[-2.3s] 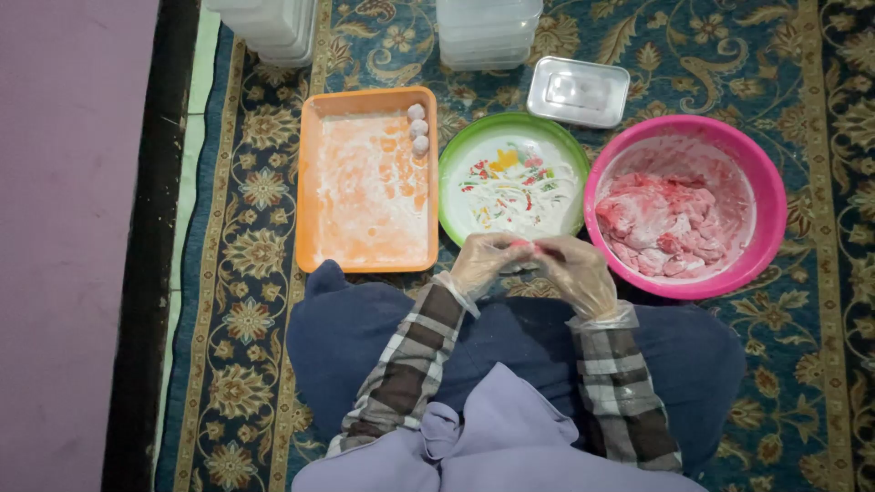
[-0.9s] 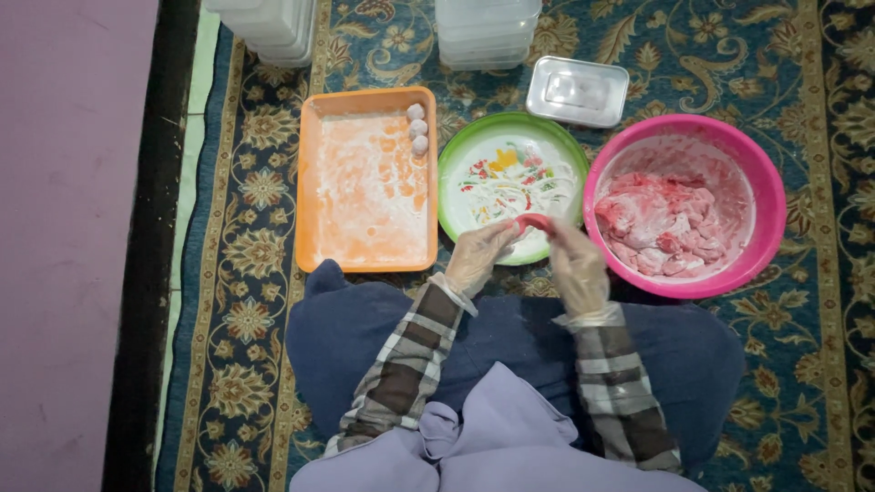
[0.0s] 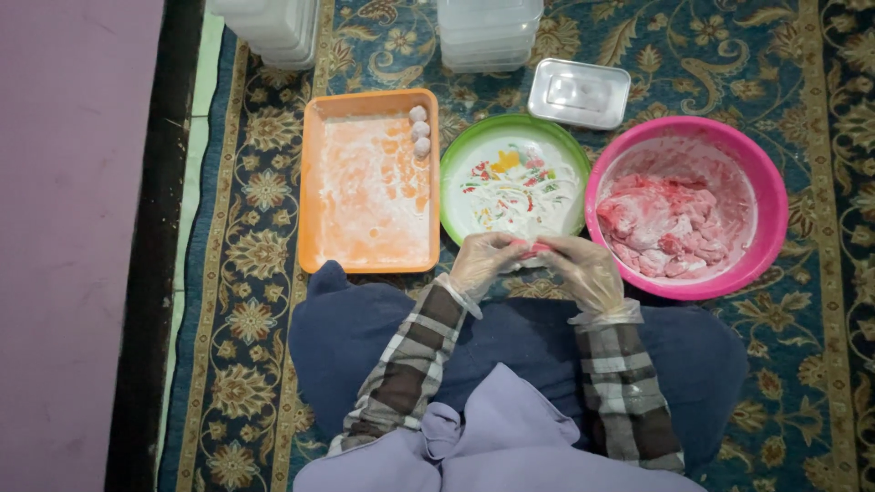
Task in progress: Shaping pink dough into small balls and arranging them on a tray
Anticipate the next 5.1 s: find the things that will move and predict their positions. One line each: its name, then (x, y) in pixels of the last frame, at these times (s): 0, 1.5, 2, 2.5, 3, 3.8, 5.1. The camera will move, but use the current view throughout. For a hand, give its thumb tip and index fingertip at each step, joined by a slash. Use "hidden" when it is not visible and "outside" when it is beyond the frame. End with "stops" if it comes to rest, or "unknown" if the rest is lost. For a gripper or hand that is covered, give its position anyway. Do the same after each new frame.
small piece of pink dough: (530, 247) (514, 227) (526, 246) (542, 244) (546, 240) (520, 232) (547, 240)
left hand: (527, 246)/(522, 245) (532, 235)/(521, 222) (541, 252)/(532, 241) (528, 244)/(523, 240) (524, 236)/(516, 234) (527, 237)/(522, 229) (523, 239)/(516, 234)
right hand: (547, 260)/(544, 236) (533, 255)/(528, 223) (523, 261)/(527, 237) (552, 250)/(560, 235) (566, 241)/(577, 228) (539, 249)/(549, 213) (565, 240)/(574, 227)

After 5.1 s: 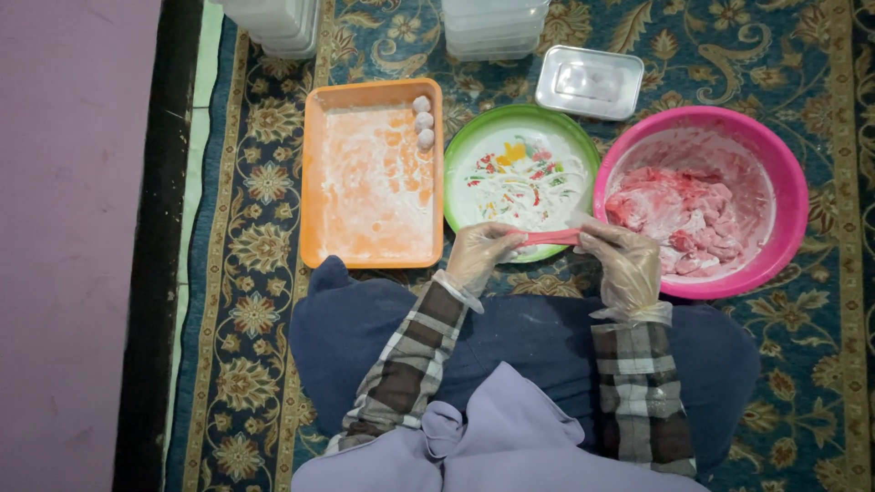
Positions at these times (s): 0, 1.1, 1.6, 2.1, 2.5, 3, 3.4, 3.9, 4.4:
small piece of pink dough: (551, 238) (533, 245) (551, 244) (547, 228) (520, 221) (525, 232) (506, 235) (528, 220) hidden
left hand: (526, 236)/(519, 231) (535, 250)/(529, 243) (534, 244)/(529, 240) (536, 232)/(537, 226) (527, 229)/(524, 222) (529, 244)/(527, 230) (491, 211)/(518, 215) (497, 221)/(535, 220) (480, 219)/(524, 212)
right hand: (569, 238)/(579, 224) (535, 259)/(543, 236) (571, 248)/(580, 233) (552, 238)/(554, 210) (540, 265)/(534, 216) (510, 247)/(521, 223) (515, 247)/(508, 218) (542, 228)/(541, 215) (488, 289)/(490, 256)

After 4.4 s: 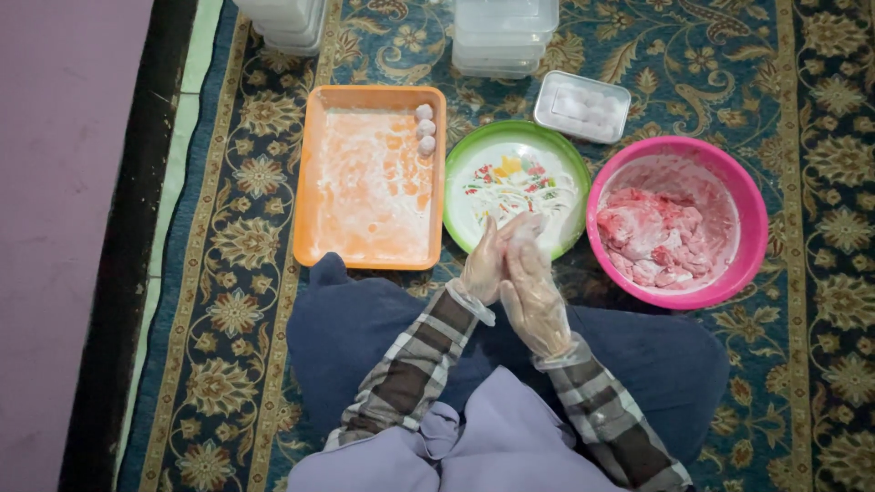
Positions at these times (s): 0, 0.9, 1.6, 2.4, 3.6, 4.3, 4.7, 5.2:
small piece of pink dough: hidden hidden hidden (498, 260) hidden (518, 242) stops
left hand: (490, 218)/(530, 214) (484, 214)/(525, 206) (472, 213)/(517, 201) (467, 212)/(508, 200) (486, 215)/(518, 207) (496, 217)/(522, 204) (486, 213)/(534, 207) (483, 219)/(521, 208)
right hand: (503, 282)/(508, 251) (479, 318)/(484, 259) (477, 330)/(495, 258) (482, 316)/(506, 245) (475, 262)/(495, 212) (504, 261)/(524, 210) (473, 318)/(490, 250) (504, 253)/(526, 206)

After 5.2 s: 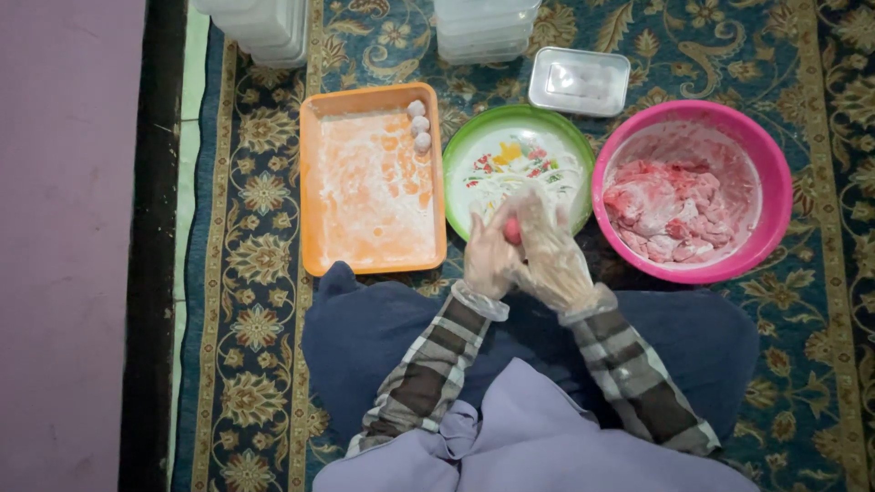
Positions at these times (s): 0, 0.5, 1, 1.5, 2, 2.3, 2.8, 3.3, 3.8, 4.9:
small piece of pink dough: (513, 230) (512, 233) (512, 236) (502, 252) (517, 231) (505, 255) (504, 255) (503, 256) (515, 227) (519, 229)
left hand: (480, 215)/(518, 199) (478, 207)/(523, 193) (476, 212)/(515, 193) (472, 211)/(519, 193) (482, 214)/(525, 197) (476, 209)/(518, 194) (499, 208)/(541, 206) (479, 214)/(515, 197) (501, 216)/(532, 204) (484, 217)/(514, 200)
right hand: (501, 250)/(518, 200) (464, 314)/(470, 231) (495, 280)/(522, 222) (496, 319)/(505, 250) (502, 255)/(525, 195) (489, 326)/(510, 252) (493, 238)/(515, 186) (482, 336)/(506, 247) (494, 237)/(530, 176) (501, 248)/(524, 187)

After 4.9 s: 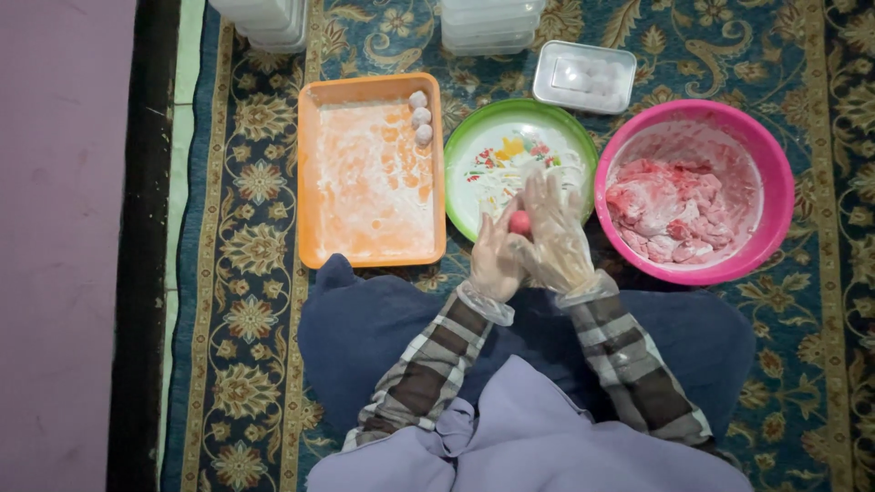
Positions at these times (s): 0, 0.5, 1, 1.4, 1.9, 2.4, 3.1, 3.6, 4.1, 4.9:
small piece of pink dough: (520, 223) (498, 254) (512, 227) (515, 245) (511, 256) (533, 202) (527, 200) stops
left hand: (486, 210)/(516, 194) (471, 205)/(510, 188) (488, 211)/(525, 196) (469, 207)/(510, 189) (473, 213)/(513, 198) (430, 199)/(439, 178) (446, 185)/(453, 170) (518, 241)/(501, 204) (517, 206)/(517, 200) (534, 196)/(525, 179)
right hand: (503, 242)/(528, 180) (484, 326)/(508, 253) (487, 245)/(518, 181) (493, 292)/(528, 232) (499, 280)/(507, 241) (536, 196)/(535, 189) (541, 198)/(535, 184) (602, 195)/(601, 179) (596, 194)/(595, 176) (597, 191)/(598, 172)

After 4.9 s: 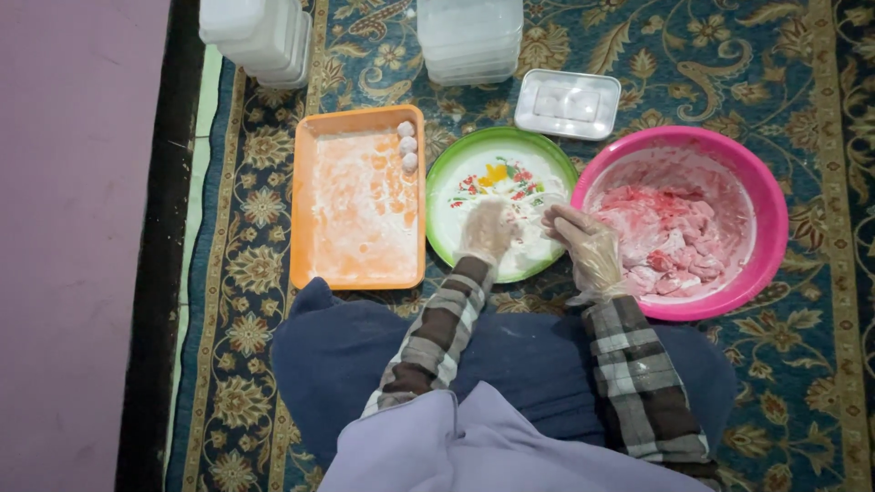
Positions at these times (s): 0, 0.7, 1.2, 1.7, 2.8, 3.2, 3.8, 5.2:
small piece of pink dough: (503, 222) (496, 219) hidden hidden hidden hidden (441, 189) (377, 162)
left hand: (511, 224)/(503, 207) (485, 219)/(484, 213) (489, 216)/(482, 221) (495, 231)/(480, 219) (472, 225)/(468, 211) (487, 234)/(480, 220) (449, 187)/(436, 179) (383, 180)/(387, 170)
right hand: (555, 224)/(557, 205) (550, 224)/(552, 206) (548, 224)/(550, 206) (547, 226)/(548, 209) (545, 227)/(546, 211) (543, 227)/(545, 211) (542, 231)/(542, 214) (604, 211)/(612, 190)

